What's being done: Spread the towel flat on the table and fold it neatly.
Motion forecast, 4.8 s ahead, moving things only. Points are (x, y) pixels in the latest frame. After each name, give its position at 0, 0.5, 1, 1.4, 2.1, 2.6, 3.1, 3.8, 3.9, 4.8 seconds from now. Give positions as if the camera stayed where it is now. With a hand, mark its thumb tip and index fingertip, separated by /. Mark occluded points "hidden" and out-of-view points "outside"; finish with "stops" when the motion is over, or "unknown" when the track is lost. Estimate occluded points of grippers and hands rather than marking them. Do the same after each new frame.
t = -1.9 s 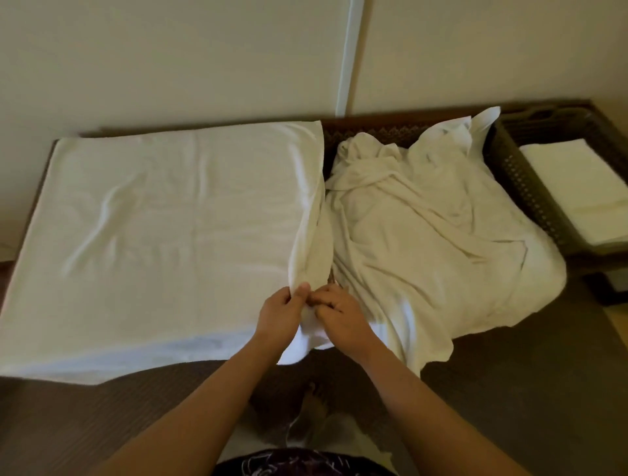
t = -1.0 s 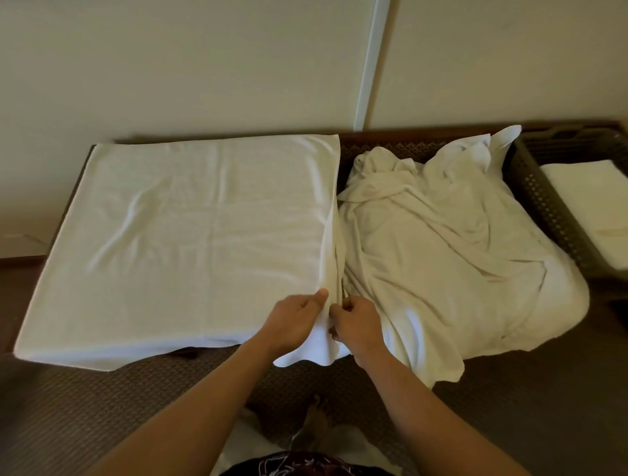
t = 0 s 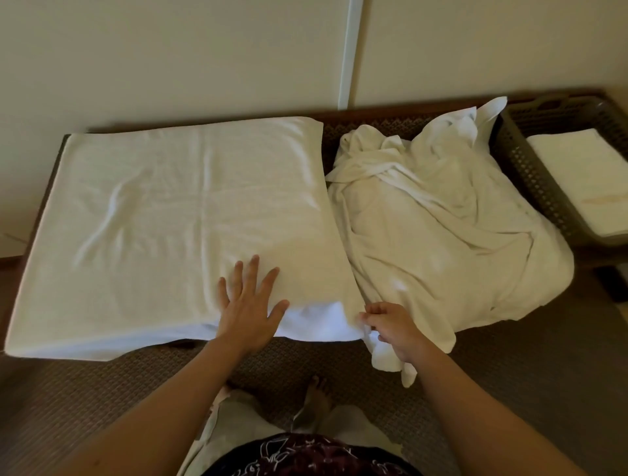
white hotel towel with gold lettering: (191, 238) (194, 239) (197, 238) (207, 233) (207, 233) (207, 233) (207, 233) (205, 212) (204, 210) (207, 202)
left hand: (285, 300)/(274, 266) (270, 313)/(258, 275) (262, 325)/(259, 277) (221, 303)/(212, 274) (156, 271)/(144, 245) (85, 253)/(74, 231) (108, 167)/(86, 158) (228, 129)/(219, 115) stops
right hand: (360, 313)/(363, 315) (373, 321)/(371, 310) (376, 322)/(373, 314) (277, 295)/(286, 264) (172, 279)/(189, 251) (194, 240)/(223, 219) (228, 164)/(244, 147) (306, 125)/(311, 136) (302, 122)/(309, 134) (315, 122)/(314, 129)

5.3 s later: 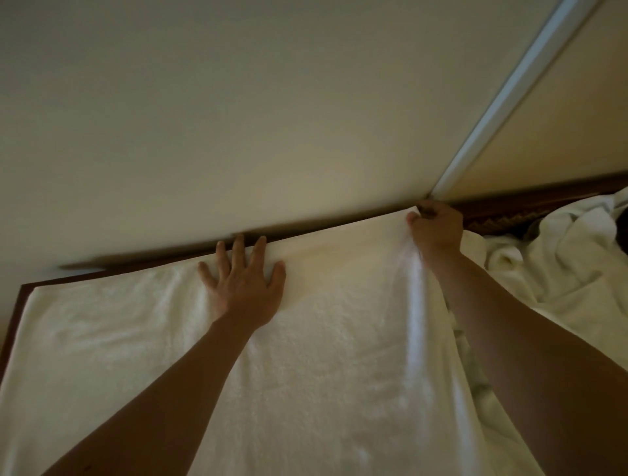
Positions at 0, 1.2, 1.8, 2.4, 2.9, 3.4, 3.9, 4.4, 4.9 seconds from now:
white hotel towel with gold lettering: (263, 363) (219, 432) (219, 432) outside outside outside outside (266, 395) (268, 376)
left hand: (279, 261)/(259, 234) (79, 306)/(65, 278) (48, 347)/(57, 306) (23, 347)/(10, 352) outside outside (136, 277)/(149, 252) (236, 283)/(244, 270) (192, 272)/(176, 256)
right hand: (408, 213)/(409, 211) (285, 270)/(305, 242) outside/(14, 433) outside outside outside (178, 462)/outside (343, 322)/(352, 348) (335, 238)/(341, 252)

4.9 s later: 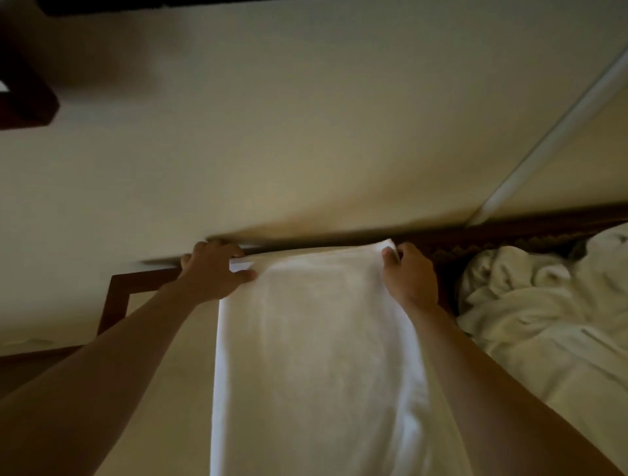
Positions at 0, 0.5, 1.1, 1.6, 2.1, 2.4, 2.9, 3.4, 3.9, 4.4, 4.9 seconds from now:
white hotel towel with gold lettering: (319, 373) (323, 376) (324, 396) (327, 406) (323, 436) (330, 435) (328, 461) outside outside (341, 447) outside
left hand: (257, 271)/(241, 257) (241, 251)/(236, 254) (231, 306)/(225, 321) (223, 314)/(217, 333) (213, 387)/(222, 406) (224, 393)/(217, 401) outside outside outside outside outside
right hand: (389, 247)/(393, 260) (388, 236)/(396, 248) (405, 312)/(410, 324) (414, 313)/(415, 317) (417, 377)/(425, 395) (434, 375)/(438, 388) (431, 446)/(446, 440) outside outside outside outside

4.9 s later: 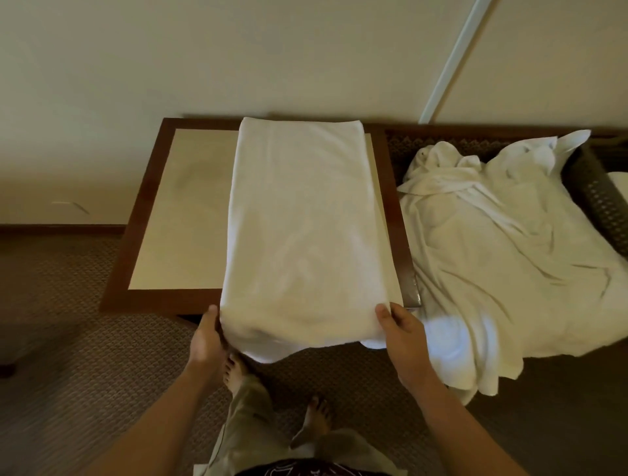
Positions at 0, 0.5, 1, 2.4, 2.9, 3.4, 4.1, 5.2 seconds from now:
left hand: (220, 308)/(238, 313) (223, 312)/(232, 316) (230, 313)/(226, 318) (230, 252)/(225, 264) (229, 234)/(227, 252) (230, 225)/(226, 240) (231, 288)/(212, 265) (273, 150)/(258, 131)
right hand: (380, 307)/(370, 310) (391, 307)/(387, 322) (391, 310)/(387, 321) (382, 254)/(385, 266) (383, 247)/(383, 258) (379, 233)/(381, 247) (387, 288)/(394, 265) (334, 148)/(346, 130)

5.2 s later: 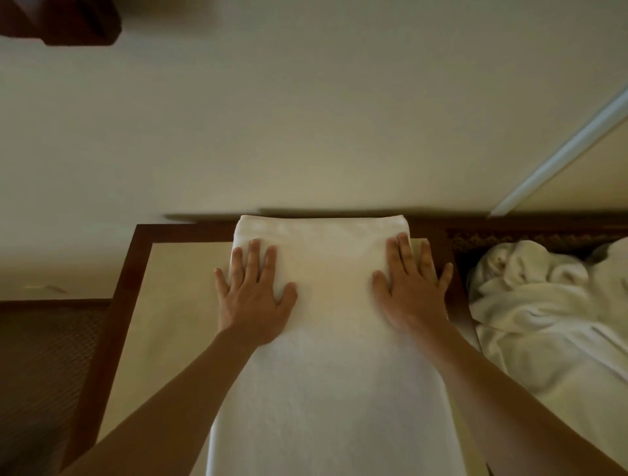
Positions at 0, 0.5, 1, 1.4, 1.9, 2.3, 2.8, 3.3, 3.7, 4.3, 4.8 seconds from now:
white hotel towel with gold lettering: (332, 353) (327, 342) (325, 383) (325, 383) (327, 409) (329, 418) (330, 438) outside outside (325, 347) (324, 374)
left hand: (290, 283)/(268, 246) (283, 217)/(264, 225) (243, 265)/(233, 245) outside/(222, 468) outside outside outside outside outside (207, 355)/(197, 344) outside/(191, 458)
right hand: (380, 272)/(394, 240) (368, 214)/(379, 221) (403, 251)/(425, 235) outside/(451, 473) outside outside outside outside outside (424, 353)/(428, 349) (434, 452)/(449, 430)

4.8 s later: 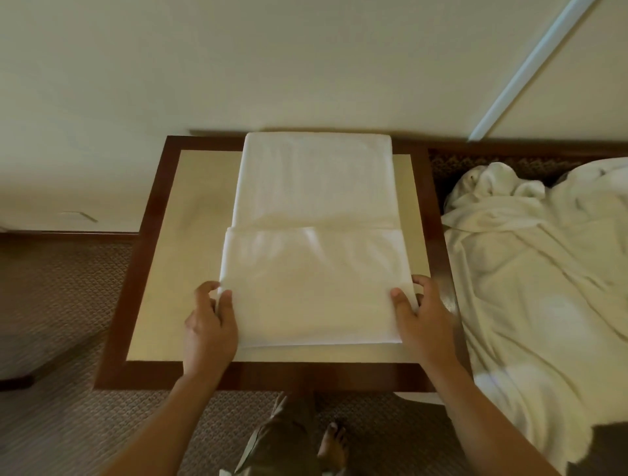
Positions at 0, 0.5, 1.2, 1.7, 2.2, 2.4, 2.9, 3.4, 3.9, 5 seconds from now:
white hotel towel with gold lettering: (317, 238) (328, 288) (328, 281) (328, 281) (327, 287) (330, 318) (336, 344) (328, 284) (325, 262) (314, 312)
left hand: (225, 292)/(217, 285) (242, 315)/(225, 300) (320, 344)/(315, 304) (248, 360)/(242, 326) (218, 403)/(240, 367) (225, 421)/(226, 401) (200, 354)/(206, 370) (241, 213)/(239, 243) (273, 203)/(258, 188) (275, 332)/(249, 331)
right hand: (396, 288)/(410, 279) (403, 317)/(420, 317) (329, 348)/(330, 308) (421, 348)/(437, 311) (419, 415)/(405, 374) (427, 443)/(425, 410) (477, 378)/(469, 359) (409, 222)/(408, 232) (420, 225)/(420, 239) (376, 332)/(387, 345)

